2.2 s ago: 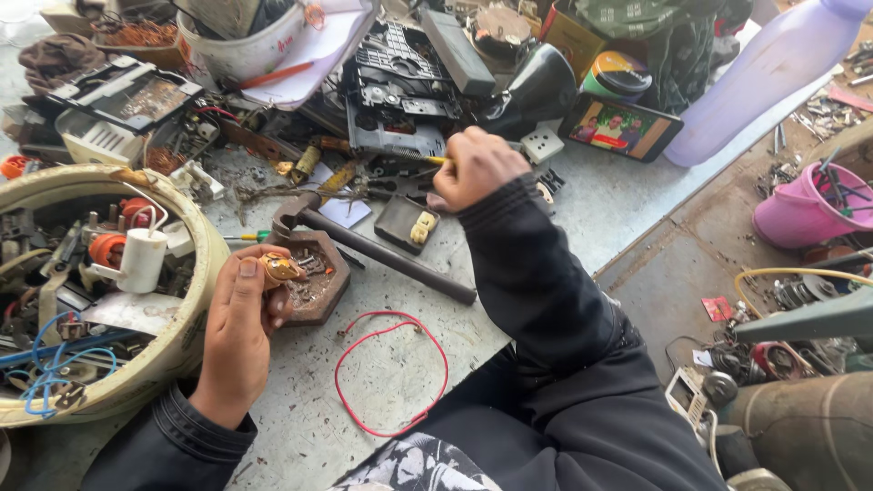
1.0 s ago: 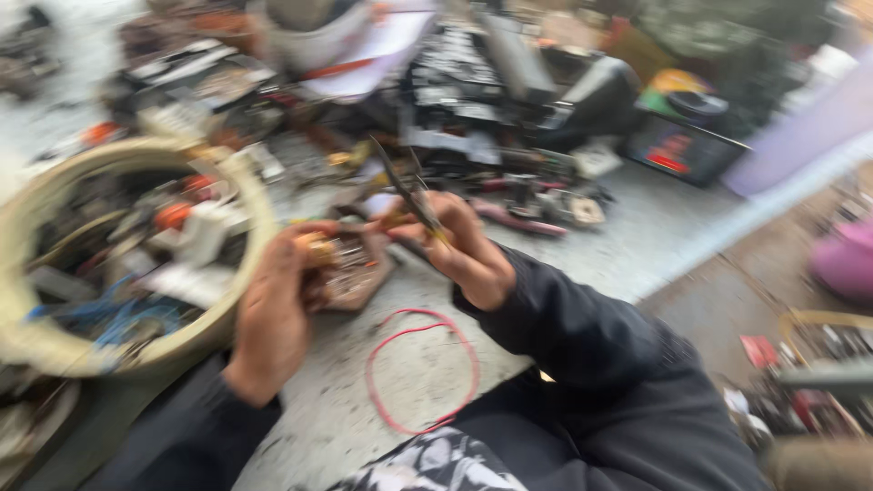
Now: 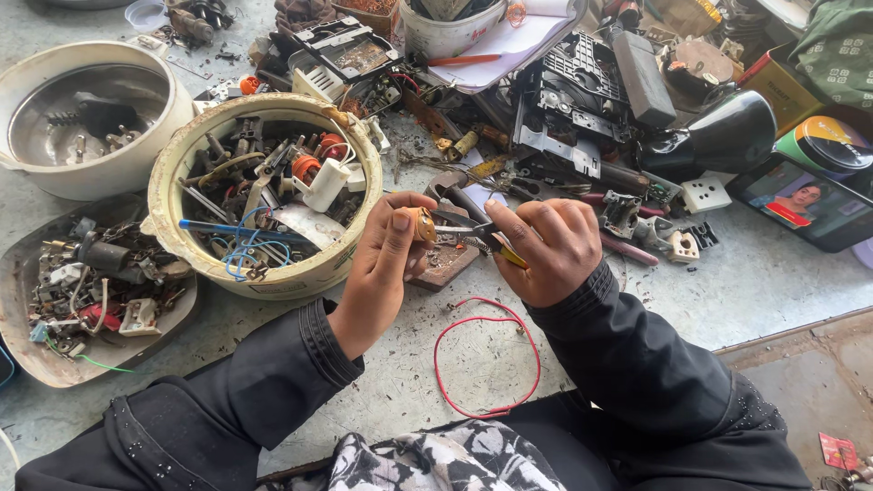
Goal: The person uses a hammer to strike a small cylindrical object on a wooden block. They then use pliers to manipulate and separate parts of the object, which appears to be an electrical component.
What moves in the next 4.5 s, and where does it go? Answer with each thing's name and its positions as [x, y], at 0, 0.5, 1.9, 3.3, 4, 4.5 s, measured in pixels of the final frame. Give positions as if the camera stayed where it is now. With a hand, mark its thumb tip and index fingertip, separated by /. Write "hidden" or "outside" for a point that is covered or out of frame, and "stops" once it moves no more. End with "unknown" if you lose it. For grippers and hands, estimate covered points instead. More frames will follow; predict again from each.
pliers with yellow and red handles: [491, 236] [503, 256] [462, 190] [476, 206] [522, 209] [518, 228]
small orange cylindrical electrical component: [419, 225] [432, 244] [419, 196] [434, 193] [481, 198] [476, 229]
left hand: [399, 216]/[429, 210] [420, 238]/[439, 236] [442, 214]/[458, 143] [449, 205]/[462, 126] [508, 216]/[506, 154] [494, 235]/[480, 221]
right hand: [503, 248]/[489, 207] [516, 266]/[506, 232] [490, 184]/[472, 167] [497, 220]/[484, 187] [541, 214]/[531, 189] [536, 232]/[521, 205]

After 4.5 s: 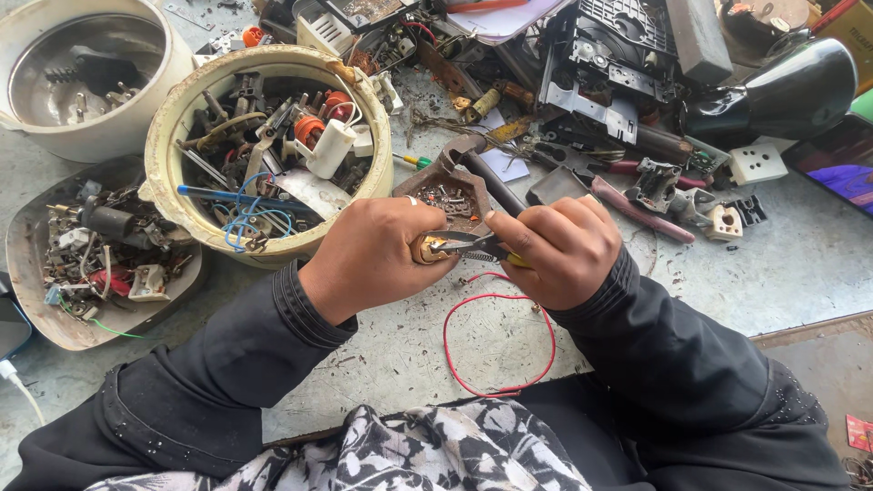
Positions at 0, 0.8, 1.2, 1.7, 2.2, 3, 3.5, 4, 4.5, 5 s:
pliers with yellow and red handles: [488, 247] [532, 278] [508, 280] [462, 289] [482, 320] [463, 375] [502, 362] [522, 407] [501, 336] [510, 346]
small orange cylindrical electrical component: [430, 248] [469, 267] [449, 271] [406, 287] [442, 296] [425, 326] [457, 327] [484, 404] [437, 351] [459, 315]
left hand: [453, 257]/[435, 237] [507, 297]/[476, 282] [484, 308]/[465, 291] [438, 322]/[407, 294] [452, 315]/[418, 300] [403, 317]/[383, 325] [468, 354]/[416, 327] [484, 416]/[466, 436] [464, 385]/[435, 305] [457, 340]/[452, 285]
right hand: [514, 249]/[491, 218] [523, 295]/[503, 260] [511, 304]/[483, 271] [486, 289]/[466, 252] [491, 314]/[487, 283] [460, 389]/[464, 365] [496, 360]/[501, 330] [505, 379]/[512, 353] [494, 332]/[508, 304] [477, 341]/[487, 274]

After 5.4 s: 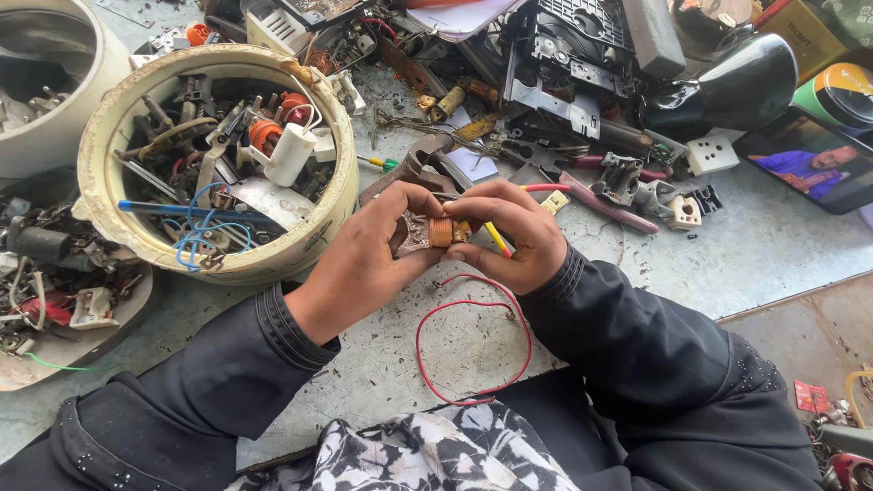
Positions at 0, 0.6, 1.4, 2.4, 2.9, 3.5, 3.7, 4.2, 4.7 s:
small orange cylindrical electrical component: [446, 232] [442, 220] [427, 221] [436, 197] [430, 186] [411, 206] [412, 204] [406, 214] [400, 202]
left hand: [441, 256]/[433, 209] [436, 232]/[442, 211] [408, 200]/[413, 233] [383, 171]/[416, 168] [358, 150]/[391, 137] [413, 234]/[411, 192] [412, 231]/[409, 187] [411, 241]/[404, 192] [405, 224]/[396, 178]
right hand: [450, 258]/[450, 208] [454, 256]/[463, 199] [435, 246]/[436, 213] [443, 220]/[454, 178] [438, 210]/[450, 164] [425, 225]/[430, 186] [426, 224]/[429, 184] [423, 236]/[422, 188] [414, 225]/[411, 184]

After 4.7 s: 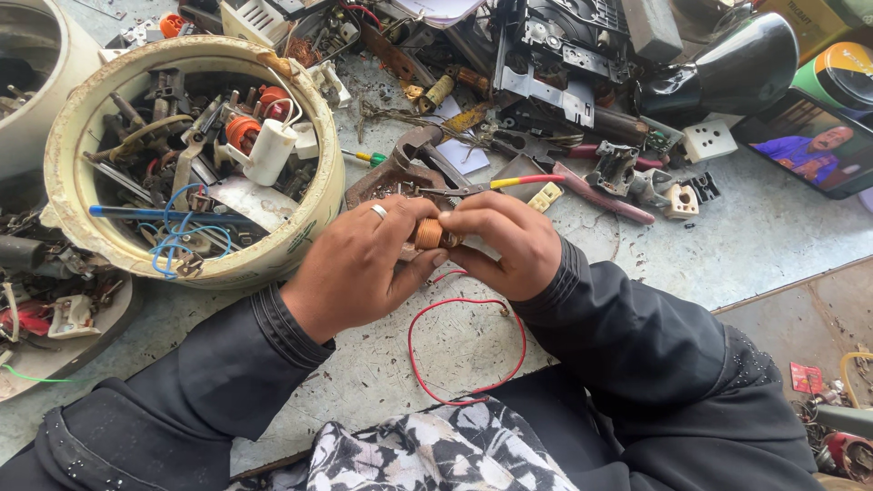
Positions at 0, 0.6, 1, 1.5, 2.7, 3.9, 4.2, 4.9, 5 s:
small orange cylindrical electrical component: [434, 235] [424, 262] [422, 275] [421, 272] [388, 260] [394, 228] [396, 235] [369, 235] [373, 232]
left hand: [440, 258]/[430, 211] [436, 266]/[419, 252] [416, 259]/[416, 266] [399, 242]/[417, 266] [390, 284]/[383, 245] [380, 229]/[406, 215] [371, 226]/[406, 233] [366, 254]/[375, 221] [370, 251]/[379, 220]
right hand: [447, 255]/[446, 216] [436, 287]/[438, 266] [440, 292]/[432, 277] [424, 295]/[434, 274] [422, 265]/[404, 229] [425, 236]/[415, 205] [418, 244]/[411, 218] [378, 283]/[382, 187] [379, 269]/[380, 184]

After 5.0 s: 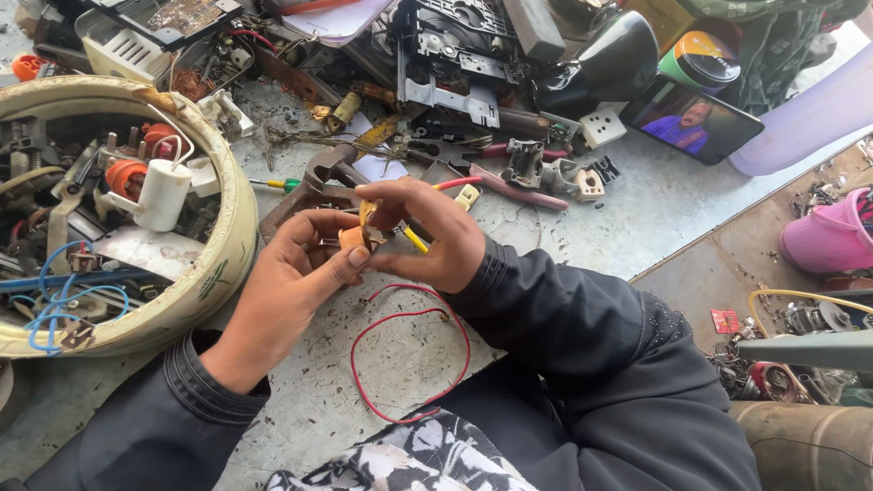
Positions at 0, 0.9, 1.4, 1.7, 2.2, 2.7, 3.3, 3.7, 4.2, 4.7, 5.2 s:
small orange cylindrical electrical component: [357, 236] [365, 227] [348, 220] [357, 226] [349, 223] [341, 225] [355, 229] [356, 225] [345, 226] [359, 213] [351, 217]
left hand: [357, 255]/[358, 226] [360, 236]/[374, 216] [337, 229]/[355, 206] [333, 227]/[357, 218] [332, 231]/[351, 211] [328, 224]/[348, 211] [345, 237]/[354, 216] [355, 244]/[350, 212] [345, 241]/[345, 210] [351, 230]/[346, 197] [344, 227]/[337, 201]
right hand: [369, 269]/[359, 191] [391, 236]/[380, 202] [376, 211]/[360, 198] [381, 213]/[362, 204] [378, 217]/[352, 200] [370, 235]/[340, 206] [365, 227]/[374, 218] [369, 217]/[374, 214] [372, 239]/[364, 207] [380, 230]/[365, 190] [363, 237]/[355, 202]

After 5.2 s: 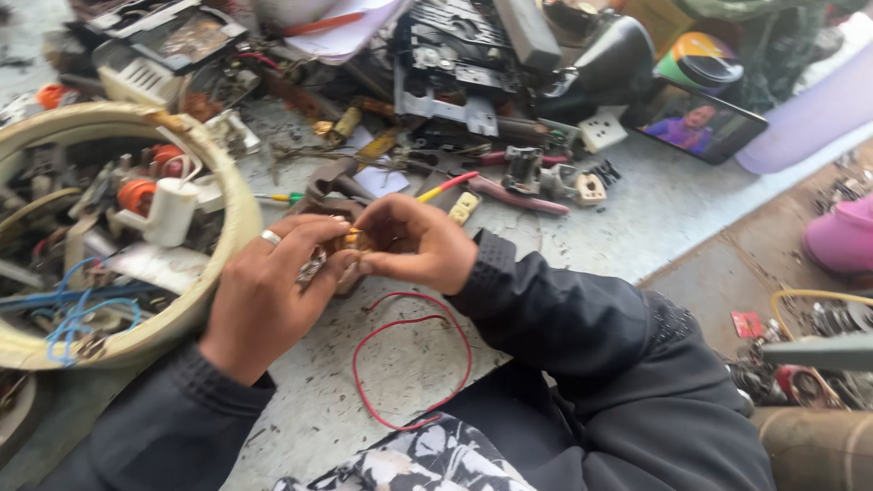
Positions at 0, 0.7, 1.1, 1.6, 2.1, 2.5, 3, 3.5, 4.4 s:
small orange cylindrical electrical component: [353, 243] [351, 251] [343, 247] [342, 247] [340, 244] [338, 262] [328, 250] [311, 259] [327, 267]
left hand: [346, 256]/[337, 229] [332, 244]/[333, 233] [354, 274]/[337, 231] [339, 262]/[340, 223] [347, 270]/[340, 230] [353, 289]/[338, 251] [336, 279]/[318, 238] [306, 278]/[314, 227] [304, 287]/[310, 228]
right hand: [367, 263]/[359, 226] [370, 282]/[364, 238] [369, 263]/[356, 224] [363, 261]/[348, 229] [365, 256]/[349, 221] [362, 273]/[348, 239] [356, 258]/[343, 227] [358, 250]/[347, 214] [332, 289]/[319, 246]

